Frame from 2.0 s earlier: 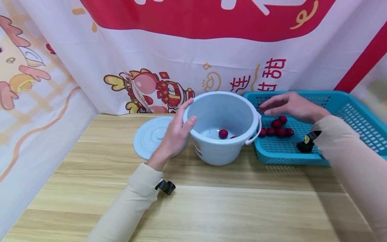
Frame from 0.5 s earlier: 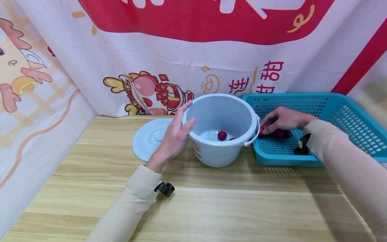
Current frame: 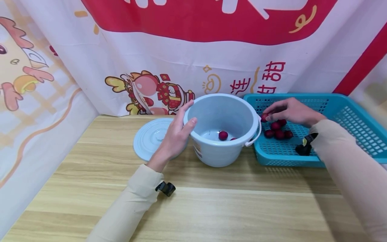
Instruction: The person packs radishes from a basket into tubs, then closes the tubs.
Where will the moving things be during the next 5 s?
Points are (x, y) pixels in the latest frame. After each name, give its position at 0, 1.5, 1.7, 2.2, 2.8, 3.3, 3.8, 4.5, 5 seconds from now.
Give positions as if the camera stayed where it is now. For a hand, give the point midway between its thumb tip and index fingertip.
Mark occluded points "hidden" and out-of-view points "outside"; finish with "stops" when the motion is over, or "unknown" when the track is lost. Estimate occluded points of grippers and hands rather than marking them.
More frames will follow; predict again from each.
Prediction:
small red radish: (265, 117) (226, 94) (221, 98) (217, 105) (216, 110) (218, 112) (211, 138) stops
right hand: (261, 115) (226, 92) (221, 96) (217, 104) (216, 109) (217, 110) (217, 111) (221, 104) (251, 91)

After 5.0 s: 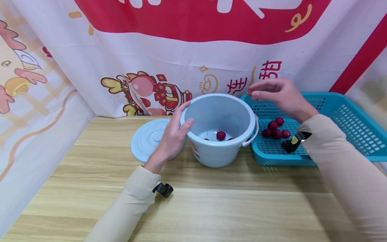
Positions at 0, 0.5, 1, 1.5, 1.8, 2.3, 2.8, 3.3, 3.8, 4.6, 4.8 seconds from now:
small red radish: (273, 126) (273, 126) (273, 126) (273, 126) (272, 125) (271, 125) (269, 118) (266, 110) (257, 96) (223, 94) (219, 99)
right hand: (248, 90) (264, 102) (269, 114) (269, 122) (268, 123) (267, 123) (265, 116) (262, 108) (254, 94) (221, 93) (217, 98)

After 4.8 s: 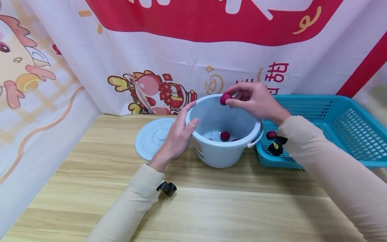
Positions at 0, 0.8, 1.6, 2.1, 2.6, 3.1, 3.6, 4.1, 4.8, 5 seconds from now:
small red radish: (226, 99) (221, 111) (222, 114) (231, 140) hidden hidden hidden hidden hidden hidden
right hand: (223, 98) (219, 110) (219, 113) (219, 114) (224, 109) (253, 96) (266, 109) (266, 125) (267, 132) (267, 133)

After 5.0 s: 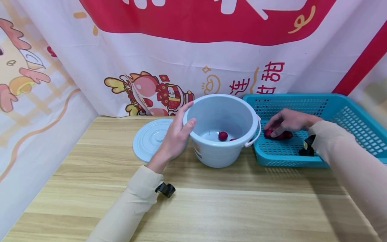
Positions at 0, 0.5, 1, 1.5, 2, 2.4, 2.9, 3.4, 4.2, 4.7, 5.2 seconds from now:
small red radish: (268, 133) (266, 125) (265, 111) (256, 96) (236, 95) (224, 101) (218, 111) (217, 114) (218, 117) hidden hidden
right hand: (264, 132) (262, 124) (260, 110) (253, 94) (233, 94) (221, 101) (216, 111) (215, 113) (215, 115) (215, 115) (222, 107)

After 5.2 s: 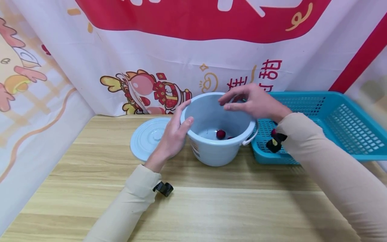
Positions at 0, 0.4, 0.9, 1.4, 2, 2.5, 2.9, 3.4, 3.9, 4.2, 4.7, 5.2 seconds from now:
small red radish: (274, 133) (274, 133) (274, 133) (274, 133) (276, 133) (274, 129) (271, 119) (262, 106) (252, 94) (240, 91) (223, 96) (215, 106)
right hand: (219, 105) (246, 94) (264, 108) (269, 121) (272, 130) (269, 126) (267, 117) (259, 105) (248, 92) (239, 88) (221, 94) (214, 105)

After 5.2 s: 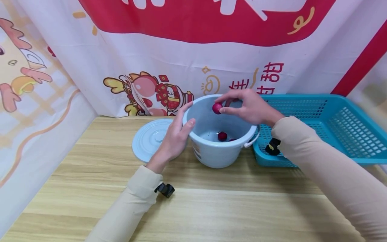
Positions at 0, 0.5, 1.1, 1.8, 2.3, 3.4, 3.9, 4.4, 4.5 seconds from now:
small red radish: (217, 108) (217, 114) (218, 117) (205, 139) stops
right hand: (216, 107) (216, 112) (215, 114) (217, 114) (241, 99) (278, 116) (281, 128) (281, 133) (281, 133)

